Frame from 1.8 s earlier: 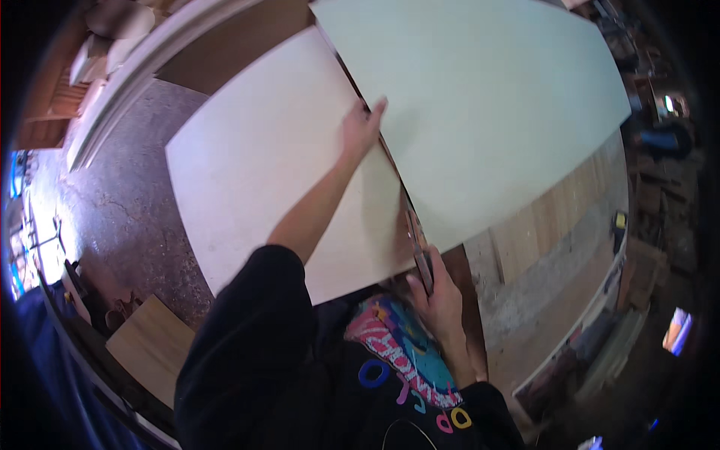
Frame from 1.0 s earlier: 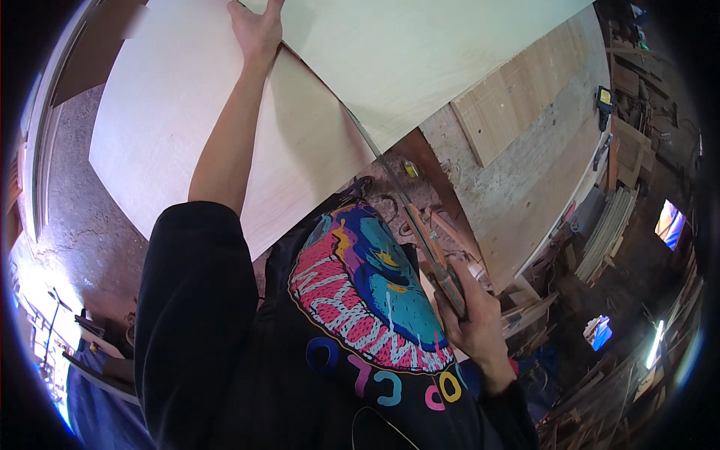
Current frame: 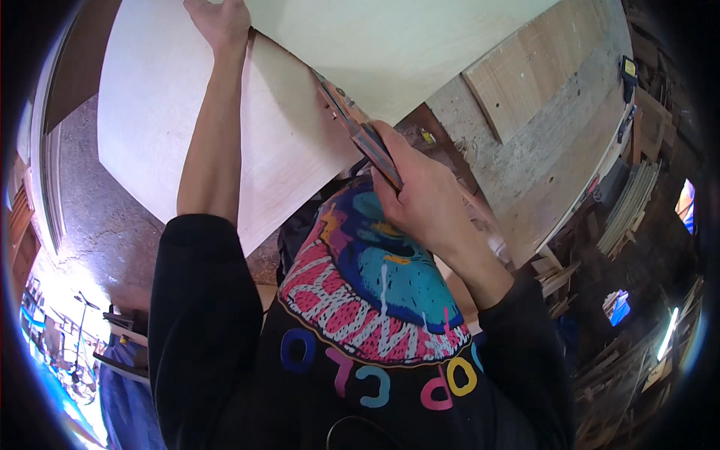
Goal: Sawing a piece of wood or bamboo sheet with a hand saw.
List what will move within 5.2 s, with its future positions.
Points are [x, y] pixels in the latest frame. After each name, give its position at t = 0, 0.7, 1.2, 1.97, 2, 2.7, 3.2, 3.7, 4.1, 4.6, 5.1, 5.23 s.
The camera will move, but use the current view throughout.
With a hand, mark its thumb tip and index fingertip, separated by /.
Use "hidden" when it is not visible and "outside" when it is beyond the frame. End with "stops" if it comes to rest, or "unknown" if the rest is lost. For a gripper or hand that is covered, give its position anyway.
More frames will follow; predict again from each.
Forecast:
hand saw with orange handle: [347, 112] [357, 135] [398, 194] [364, 142] [351, 121] [399, 188] [417, 191] [447, 151] [420, 92] [413, 91] [404, 93] [422, 111]
smaller pale plywood piece: [197, 118] [197, 118] [197, 118] [197, 118] [197, 118] [197, 118] [197, 118] [239, 163] [253, 160] [256, 169] [258, 174] [259, 175]
left hand: outside outside outside outside outside [203, 8]/[202, 5] [312, 182]/[338, 174] [331, 156]/[336, 134] [356, 151]/[362, 129] [349, 151]/[361, 130] [345, 156]/[356, 133] [343, 154]/[354, 131]
right hand: [387, 189]/[381, 131] [399, 212]/[394, 150] [448, 294]/[456, 235] [405, 215]/[400, 159] [385, 182]/[378, 127] [441, 279]/[448, 221] [447, 257]/[456, 204] [501, 220]/[502, 171] [463, 138]/[463, 88] [457, 145]/[457, 101] [442, 135]/[443, 90] [467, 163]/[473, 118]

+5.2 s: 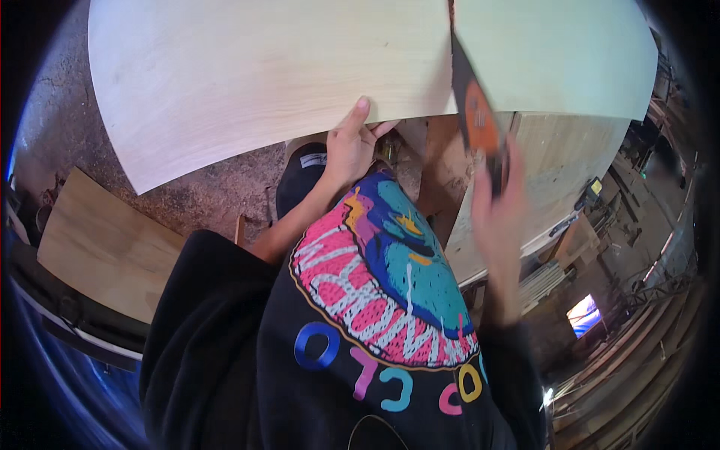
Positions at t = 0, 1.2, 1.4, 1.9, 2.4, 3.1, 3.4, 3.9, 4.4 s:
hand saw with orange handle: [474, 107] [482, 208] [478, 209] [467, 136] [463, 97] [464, 161] [468, 176] [471, 187] [474, 188]
smaller pale plywood piece: [270, 54] [281, 46] [279, 50] [258, 75] [270, 81] [286, 75] [301, 75] [290, 74] [263, 75]
left hand: [362, 96]/[377, 87] [357, 97]/[370, 87] [359, 98]/[371, 89] [357, 99]/[371, 89] [355, 102]/[364, 93] [354, 94]/[359, 82] [357, 105]/[360, 91] [363, 107]/[369, 97] [364, 110]/[365, 95]
right hand: [485, 170]/[508, 140] [486, 302]/[510, 278] [476, 296]/[500, 274] [475, 193]/[489, 180] [465, 155]/[476, 161] [461, 233]/[474, 218] [468, 260]/[487, 240] [465, 267]/[485, 249] [465, 274]/[490, 257]

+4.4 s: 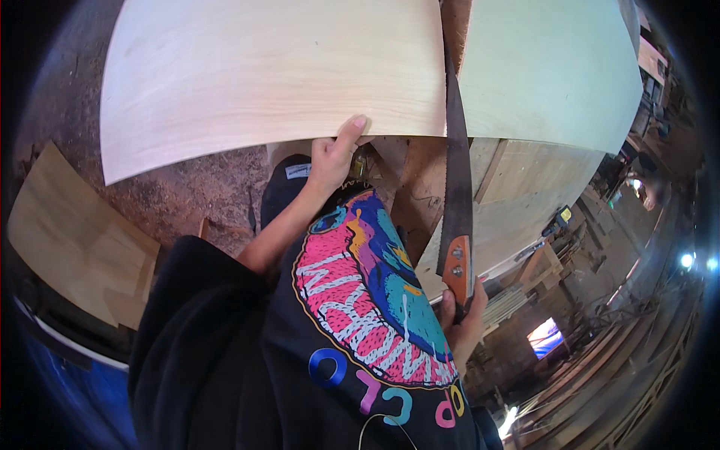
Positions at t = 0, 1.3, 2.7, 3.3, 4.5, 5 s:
hand saw with orange handle: [458, 208] [457, 161] [406, 112] [413, 98] [441, 246] [437, 221]
smaller pale plywood piece: [281, 58] [295, 53] [278, 71] [290, 77] [322, 119] [302, 100]
left hand: [358, 121]/[360, 106] [363, 122]/[368, 107] [318, 124]/[308, 90] [285, 81]/[302, 62] [405, 82]/[406, 82] [336, 168]/[343, 122]
right hand: [446, 293]/[470, 276] [456, 231]/[470, 212] [392, 174]/[412, 157] [396, 157]/[416, 142] [433, 336]/[460, 319] [425, 302]/[445, 286]

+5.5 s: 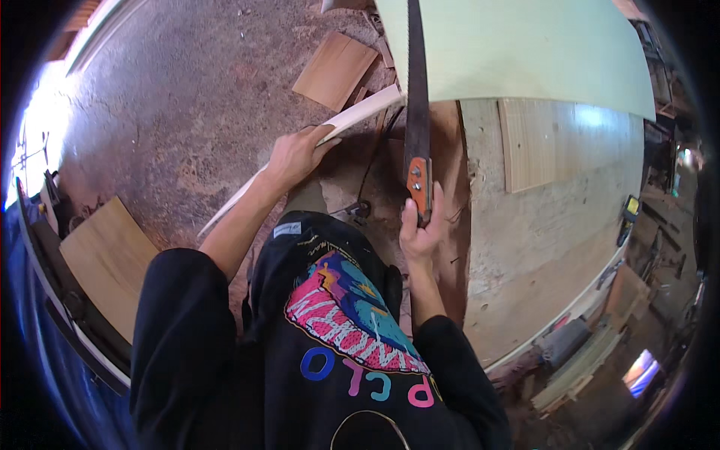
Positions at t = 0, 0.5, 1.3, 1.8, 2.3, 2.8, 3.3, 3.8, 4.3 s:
hand saw with orange handle: [417, 135] [401, 112] [380, 127] [399, 161] [450, 199] [443, 188] [437, 183] [423, 174] [410, 174]
smaller pale plywood piece: [321, 135] [318, 132] [322, 125] [311, 129] [313, 115] [301, 107] [300, 115] [292, 113] [310, 128]
left hand: [333, 144]/[332, 128] [317, 136]/[319, 125] [306, 128]/[306, 120] [297, 118]/[297, 109] [312, 132]/[313, 123] [308, 132]/[322, 116] [315, 141]/[331, 120] [300, 137]/[317, 119] [292, 140]/[301, 133]
right hand: [409, 203]/[433, 184] [384, 167]/[400, 153] [381, 182]/[392, 172] [399, 235]/[414, 218] [466, 270]/[476, 238] [454, 265]/[466, 229] [454, 254]/[469, 209] [434, 240]/[450, 202] [416, 246]/[438, 197]

